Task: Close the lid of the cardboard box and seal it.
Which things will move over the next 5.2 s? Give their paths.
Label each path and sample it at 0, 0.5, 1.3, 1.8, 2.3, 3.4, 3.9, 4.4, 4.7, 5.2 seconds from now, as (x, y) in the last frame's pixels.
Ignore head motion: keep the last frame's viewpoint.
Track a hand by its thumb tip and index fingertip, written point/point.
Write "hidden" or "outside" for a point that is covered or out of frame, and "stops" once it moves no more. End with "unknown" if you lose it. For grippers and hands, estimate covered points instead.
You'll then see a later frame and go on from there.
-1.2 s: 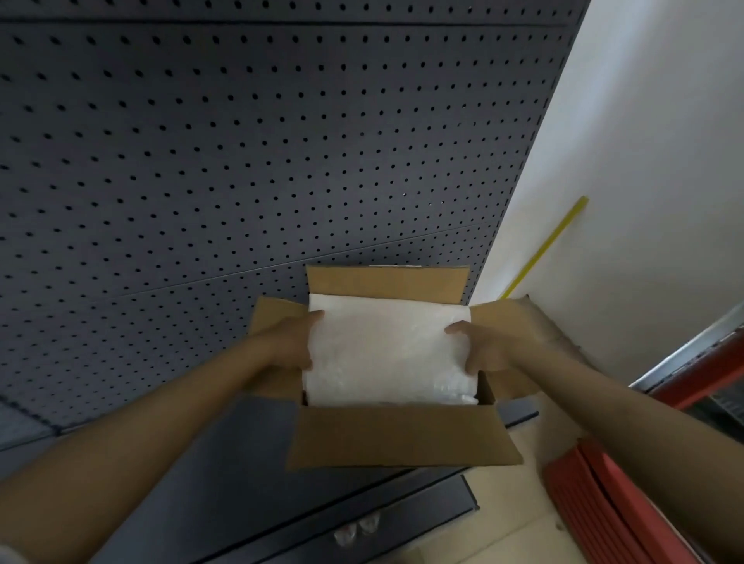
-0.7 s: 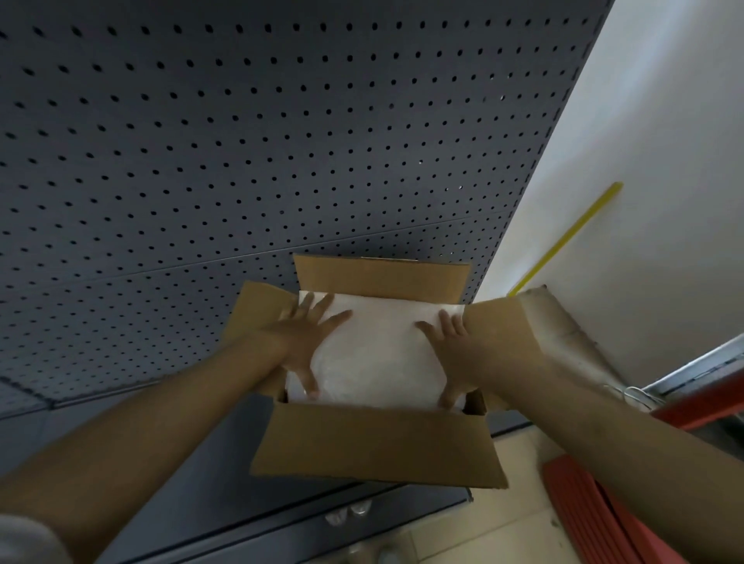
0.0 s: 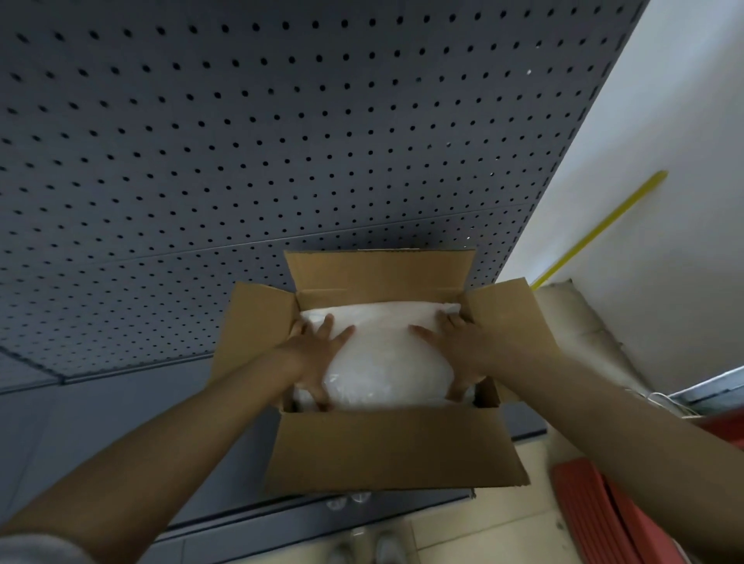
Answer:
white wrapping paper: (384, 358) (406, 366) (381, 370) (385, 379) (385, 379) (385, 379) (385, 379) hidden hidden hidden
brown cardboard box: (386, 379) (380, 374) (374, 369) (380, 363) (387, 368) (386, 360) (386, 361) (386, 357) stops
left hand: (330, 404)/(352, 320) (334, 404)/(354, 322) (338, 403)/(350, 327) (293, 329)/(245, 283) (378, 445)/(355, 366) (334, 363)/(307, 302) (345, 362)/(363, 264) (363, 349)/(357, 314) (361, 336)/(350, 310) (358, 347)/(346, 315)
right hand: (445, 396)/(413, 317) (490, 315)/(523, 284) (428, 370)/(435, 340) (429, 369)/(432, 343) (441, 381)/(434, 352) (453, 361)/(459, 330) (425, 346)/(407, 271) (418, 346)/(417, 316) (414, 321)/(404, 299) (413, 333)/(409, 301)

